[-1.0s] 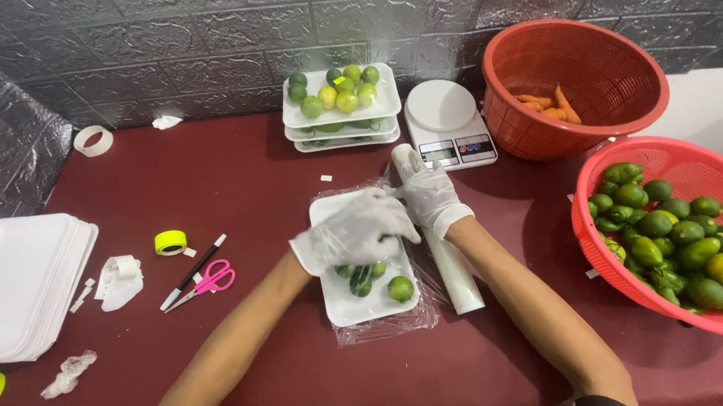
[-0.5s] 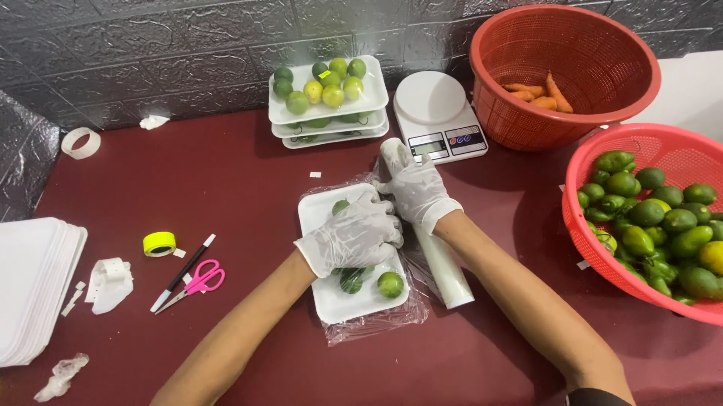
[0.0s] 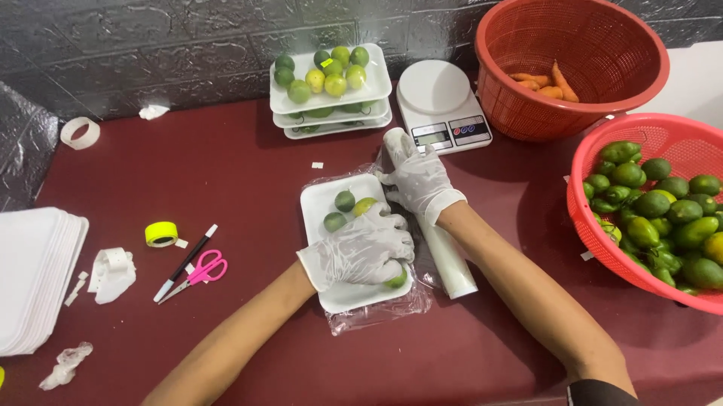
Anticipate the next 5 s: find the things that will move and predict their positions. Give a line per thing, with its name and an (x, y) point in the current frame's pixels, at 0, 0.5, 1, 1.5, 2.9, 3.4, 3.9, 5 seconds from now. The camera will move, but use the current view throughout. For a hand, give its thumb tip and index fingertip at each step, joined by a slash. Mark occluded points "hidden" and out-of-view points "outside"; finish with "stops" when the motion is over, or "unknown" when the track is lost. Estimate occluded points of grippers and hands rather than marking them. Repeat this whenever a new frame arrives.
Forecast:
roll of clear cling film: (429, 213) (430, 213) (429, 216) (430, 220) (427, 221) (422, 224) stops
left hand: (398, 263)/(397, 262) (407, 291)/(403, 288) (374, 321)/(366, 284) (343, 318)/(340, 319) (345, 326)/(341, 314) (338, 321)/(336, 332) (376, 309)/(373, 316) (367, 308)/(368, 303)
right hand: (394, 202)/(384, 181) (390, 201)/(381, 183) (389, 197)/(380, 173) (429, 295)/(419, 286) (428, 296)/(414, 284) (417, 288)/(398, 288) (415, 306)/(407, 301) (415, 291)/(406, 282)

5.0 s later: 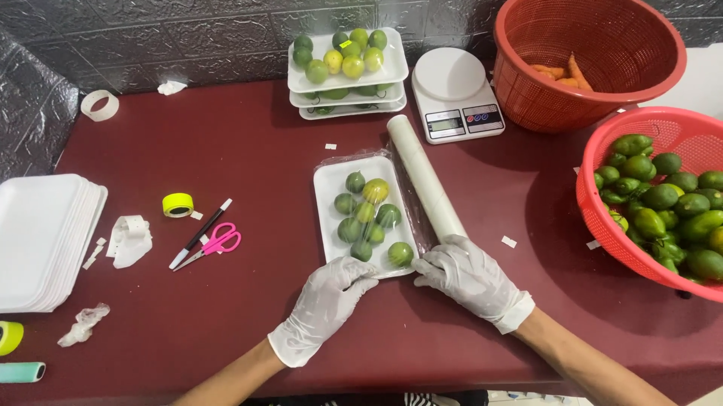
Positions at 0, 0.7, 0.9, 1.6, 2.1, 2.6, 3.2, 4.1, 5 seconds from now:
white foam tray of limes: (365, 219) (367, 222) (367, 222) (366, 222) (360, 237) stops
roll of clear cling film: (430, 197) (430, 201) (431, 201) (437, 195) (414, 177) (407, 179) (414, 185) (416, 184) (419, 179)
pink-handled scissors: (211, 246) (211, 246) (211, 246) (211, 246) (211, 246) (215, 250) (381, 315) (495, 278) (473, 260)
left hand: (372, 282)/(374, 277) (386, 284)/(378, 296) (382, 287)/(372, 304) (324, 205)/(310, 181) (315, 241)/(298, 203) (230, 256)/(224, 238) (375, 327)/(390, 325) (388, 193)/(429, 180) (418, 177)/(429, 166)
right hand: (420, 268)/(412, 258) (425, 264)/(411, 264) (414, 269)/(425, 268) (442, 220)/(447, 176) (429, 212)/(428, 177) (435, 224)/(437, 183) (393, 319)/(382, 319) (498, 302)/(495, 270) (480, 279)/(463, 264)

